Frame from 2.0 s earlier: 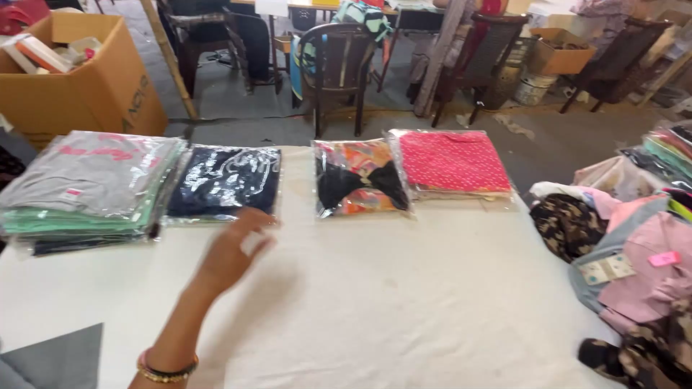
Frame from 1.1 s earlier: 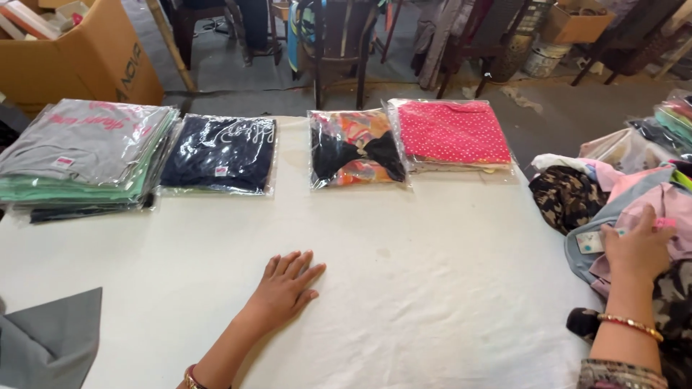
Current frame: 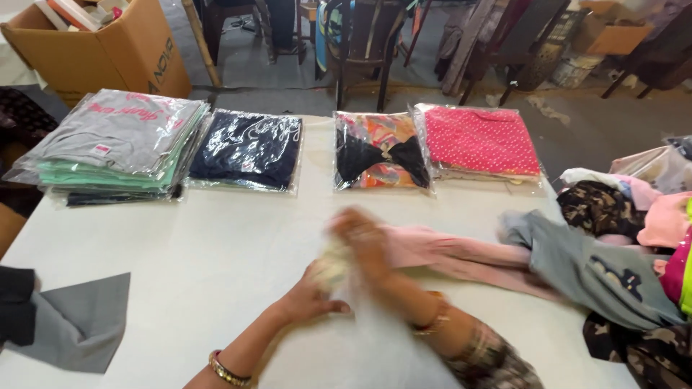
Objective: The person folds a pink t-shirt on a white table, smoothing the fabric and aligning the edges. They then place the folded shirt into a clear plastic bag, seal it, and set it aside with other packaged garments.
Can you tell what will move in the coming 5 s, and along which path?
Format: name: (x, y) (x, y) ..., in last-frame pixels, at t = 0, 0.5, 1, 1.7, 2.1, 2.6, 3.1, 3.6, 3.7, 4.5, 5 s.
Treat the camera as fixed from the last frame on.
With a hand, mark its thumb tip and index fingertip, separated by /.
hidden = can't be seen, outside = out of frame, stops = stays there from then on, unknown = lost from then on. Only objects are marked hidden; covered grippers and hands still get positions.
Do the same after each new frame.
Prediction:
pink t-shirt with circle print: (449, 255) (354, 253) (328, 262) (319, 256) (325, 190) (356, 199) (343, 262) (342, 266) (343, 261) (331, 274) (327, 274)
grey-blue zippered garment: (600, 270) (577, 295) (586, 307) (605, 287) stops
left hand: (344, 294)/(339, 251) (220, 229)/(225, 227) (160, 232)/(115, 212) (210, 224)/(201, 216) (160, 95)/(157, 98) (147, 207)/(141, 188) (210, 267)/(216, 248) (225, 249)/(229, 238) (225, 223)/(221, 217) (209, 218)/(200, 213) (244, 216)/(251, 204)
right hand: (342, 228)/(339, 226) (416, 240)/(412, 222) (578, 290)/(573, 270) (431, 234)/(433, 229) (502, 133)/(501, 133) (596, 195)/(600, 204) (499, 239)/(492, 226) (450, 216)/(457, 205) (451, 211)/(458, 205) (437, 262)/(439, 261) (406, 266)/(393, 236)

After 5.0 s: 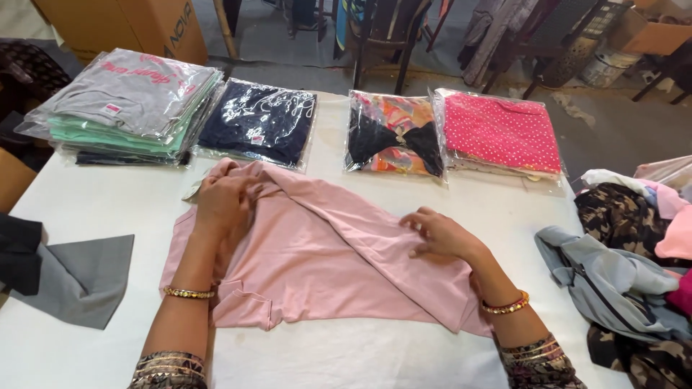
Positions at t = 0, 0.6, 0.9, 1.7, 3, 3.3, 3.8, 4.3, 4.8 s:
pink t-shirt with circle print: (330, 257) (333, 259) (357, 247) (401, 25) (344, 247) stops
left hand: (250, 192)/(259, 180) (347, 216)/(360, 201) (234, 170)/(240, 163) outside (324, 272)/(334, 241) (234, 261)/(223, 228) (278, 225)/(273, 196) outside/(299, 329) (248, 351)/(250, 315)
right hand: (410, 256)/(399, 224) (418, 222)/(418, 216) (503, 223)/(496, 203) (619, 62)/(609, 50) (344, 323)/(334, 283) (455, 263)/(462, 233) (428, 224)/(435, 198) (397, 372)/(388, 322) (415, 352)/(406, 298)

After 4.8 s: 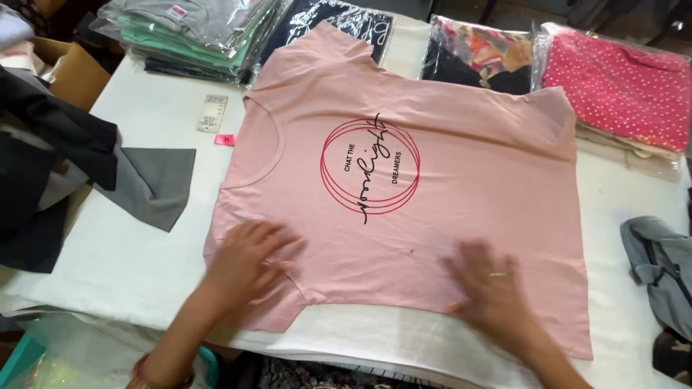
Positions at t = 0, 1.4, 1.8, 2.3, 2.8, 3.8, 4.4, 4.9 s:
pink t-shirt with circle print: (400, 189) (400, 187) (398, 192) (402, 152) (505, 122) (414, 163) (409, 170) (409, 168)
left hand: (290, 273)/(295, 241) (233, 250)/(216, 216) (214, 269)/(223, 251) unknown
right hand: (450, 308)/(452, 255) (560, 327)/(585, 299) (603, 318)/(608, 294) outside outside (550, 324)/(547, 284) (582, 307)/(581, 303) (397, 215)/(399, 181)

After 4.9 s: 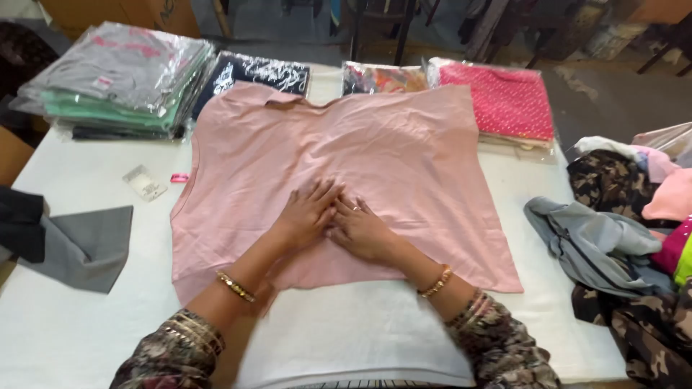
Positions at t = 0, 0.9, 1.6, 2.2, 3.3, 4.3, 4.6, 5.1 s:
pink t-shirt with circle print: (337, 189) (343, 192) (336, 175) (334, 177) (348, 171) (347, 153) (344, 178) (341, 190)
left hand: (326, 212)/(332, 187) (204, 151)/(191, 140) (203, 104)/(186, 89) (202, 231)/(189, 203) (196, 260)/(198, 256) (186, 189)/(186, 178) (171, 241)/(180, 230) (275, 261)/(285, 235)
right hand: (336, 234)/(332, 203) (486, 145)/(491, 142) (469, 123)/(481, 104) (477, 234)/(484, 206) (519, 240)/(502, 225) (497, 192)/(500, 174) (518, 229)/(516, 218) (428, 261)/(427, 226)

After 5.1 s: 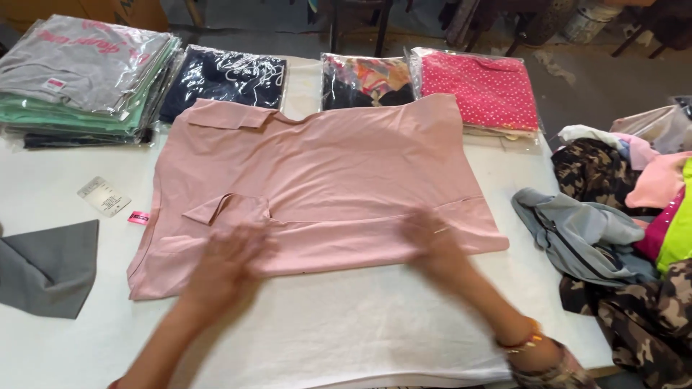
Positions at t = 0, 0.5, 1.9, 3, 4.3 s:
pink t-shirt with circle print: (316, 194) (316, 194) (314, 188) (322, 205) (320, 209)
left hand: (252, 271)/(261, 243) (180, 245)/(177, 226) (226, 129)/(227, 113) (190, 201)/(194, 197) (164, 161)/(161, 155)
right hand: (411, 259)/(409, 224) (458, 210)/(473, 177) (427, 105)/(425, 93) (465, 165)/(465, 163) (443, 154)/(451, 152)

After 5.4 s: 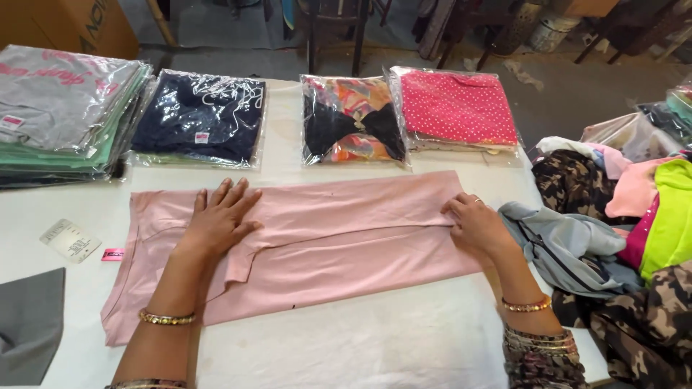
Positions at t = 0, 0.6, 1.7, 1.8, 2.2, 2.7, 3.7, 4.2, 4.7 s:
pink t-shirt with circle print: (303, 246) (310, 254) stops
left hand: (259, 222)/(258, 189) (271, 220)/(270, 187) (198, 208)/(180, 184) (187, 205)/(165, 181) (296, 234)/(287, 198) (263, 280)/(267, 266) (259, 259)/(250, 223) (299, 248)/(298, 224) (404, 204)/(417, 200)
right hand: (453, 224)/(446, 215) (431, 219)/(426, 205) (413, 194)/(418, 168) (430, 189)/(439, 166) (363, 232)/(358, 201) (442, 197)/(454, 174) (437, 194)/(447, 170) (458, 217)/(477, 201) (447, 219)/(459, 207)

